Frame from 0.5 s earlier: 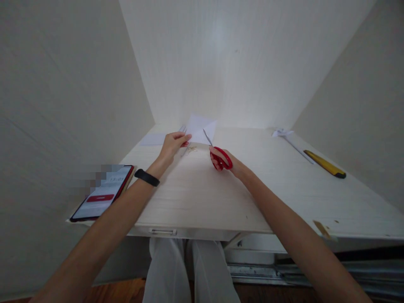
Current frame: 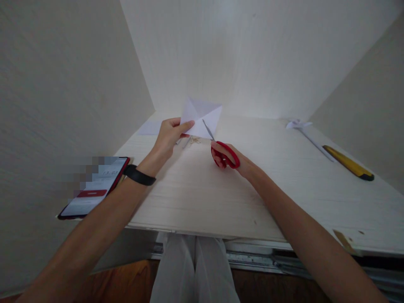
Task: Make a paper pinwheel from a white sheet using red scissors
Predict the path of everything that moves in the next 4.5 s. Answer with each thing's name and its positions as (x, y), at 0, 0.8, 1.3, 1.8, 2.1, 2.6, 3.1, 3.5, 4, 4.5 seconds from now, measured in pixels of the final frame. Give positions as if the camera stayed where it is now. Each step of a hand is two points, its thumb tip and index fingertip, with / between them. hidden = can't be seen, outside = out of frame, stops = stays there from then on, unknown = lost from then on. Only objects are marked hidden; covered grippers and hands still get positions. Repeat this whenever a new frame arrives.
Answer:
right hand: (209, 139)/(218, 158) (208, 140)/(218, 161) (210, 143)/(217, 163) (208, 143)/(218, 161) (207, 144)/(217, 162) (207, 145)/(217, 161) (206, 145)/(217, 162) (205, 146)/(217, 161) (206, 144)/(218, 159) (207, 142)/(218, 159)

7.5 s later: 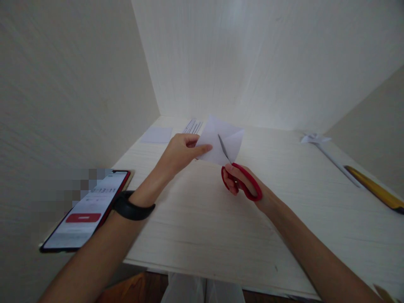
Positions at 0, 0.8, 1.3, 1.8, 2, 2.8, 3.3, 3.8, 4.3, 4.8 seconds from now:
creased white paper square: (218, 139) (218, 138) (217, 139) (217, 139) (217, 139) (207, 132) (227, 157) (227, 157) (226, 157) (224, 156)
red-handled scissors: (234, 169) (234, 170) (233, 170) (233, 169) (234, 168) (247, 157) (259, 154) (261, 154) (261, 155) (256, 157)
left hand: (213, 148)/(208, 153) (213, 146)/(207, 153) (213, 147)/(210, 149) (214, 148)/(211, 149) (213, 147)/(209, 150) (202, 135)/(201, 138) (225, 151)/(226, 150) (228, 155)/(225, 152) stops
right hand: (222, 163)/(233, 184) (223, 163)/(231, 184) (221, 164)/(232, 183) (220, 164)/(232, 182) (221, 162)/(233, 182) (243, 150)/(236, 165) (238, 157)/(244, 159) (238, 156)/(247, 161) (238, 157)/(246, 161) (234, 159)/(238, 157)

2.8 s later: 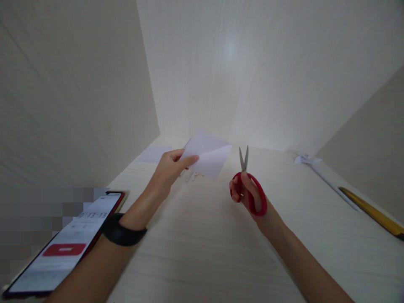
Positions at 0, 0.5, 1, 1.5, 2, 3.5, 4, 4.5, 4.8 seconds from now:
creased white paper square: (206, 154) (225, 179) (225, 179) (224, 180) (222, 178) (205, 151) (221, 164) (224, 164) (220, 164)
red-handled scissors: (245, 179) (256, 177) (258, 177) (258, 178) (253, 179) (237, 187) (246, 182) (252, 180) (246, 185)
left hand: (201, 157)/(199, 159) (224, 174)/(224, 172) (226, 177)/(223, 174) (227, 180)/(223, 174) (225, 178)/(222, 173) (202, 156)/(200, 159) (220, 170)/(216, 168) (226, 180)/(224, 170) (224, 176)/(221, 170)
right hand: (240, 173)/(234, 187) (236, 179)/(241, 181) (236, 179)/(245, 183) (236, 180)/(244, 183) (232, 181)/(236, 179) (227, 182)/(226, 192) (231, 183)/(237, 184) (236, 180)/(239, 180) (227, 187)/(236, 184)

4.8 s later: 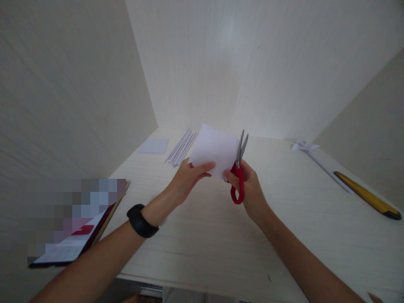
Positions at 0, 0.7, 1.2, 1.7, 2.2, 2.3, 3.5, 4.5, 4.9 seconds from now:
creased white paper square: (214, 151) (199, 145) (213, 152) (212, 161) (191, 144) (190, 143) (205, 146) (217, 155) (218, 156)
red-handled scissors: (238, 170) (231, 173) (236, 168) (240, 167) (230, 174) (230, 174) (220, 182) (226, 181) (227, 180)
left hand: (217, 162)/(215, 158) (205, 154)/(200, 152) (218, 163)/(210, 156) (209, 154)/(207, 149) (191, 142)/(185, 142) (190, 142)/(183, 142) (201, 146)/(198, 146) (214, 157)/(207, 161) (215, 159)/(209, 163)
right hand: (220, 172)/(230, 170) (224, 167)/(223, 179) (219, 172)/(229, 169) (224, 169)/(234, 166) (231, 166)/(224, 183) (231, 166)/(224, 184) (217, 177)/(219, 195) (222, 174)/(219, 192) (221, 173)/(225, 194)

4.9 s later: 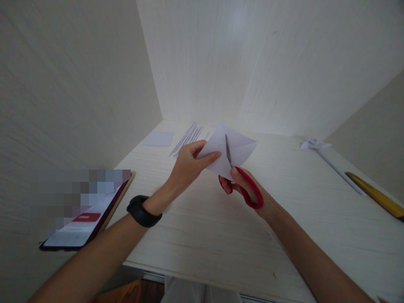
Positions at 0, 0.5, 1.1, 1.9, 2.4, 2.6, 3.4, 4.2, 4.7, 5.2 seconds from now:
creased white paper square: (226, 150) (226, 150) (225, 149) (214, 142) (222, 157) (224, 155) (223, 155) (194, 130) (196, 132) (201, 135)
red-handled scissors: (234, 175) (234, 175) (234, 174) (246, 163) (252, 161) (252, 162) (253, 161) (228, 176) stops
left hand: (223, 153)/(216, 157) (222, 153)/(217, 155) (223, 152)/(217, 154) (209, 141)/(207, 142) (220, 153)/(218, 146) (227, 162)/(226, 155) (222, 153)/(222, 153) (193, 130)/(189, 132) (197, 132)/(193, 136) (200, 135)/(195, 139)
right hand: (229, 167)/(231, 189) (228, 168)/(232, 190) (228, 169)/(231, 189) (241, 156)/(234, 167) (232, 164)/(241, 164) (232, 163)/(239, 161) (231, 163)/(236, 159) (222, 170)/(221, 181) (221, 176)/(220, 190) (222, 174)/(220, 191)

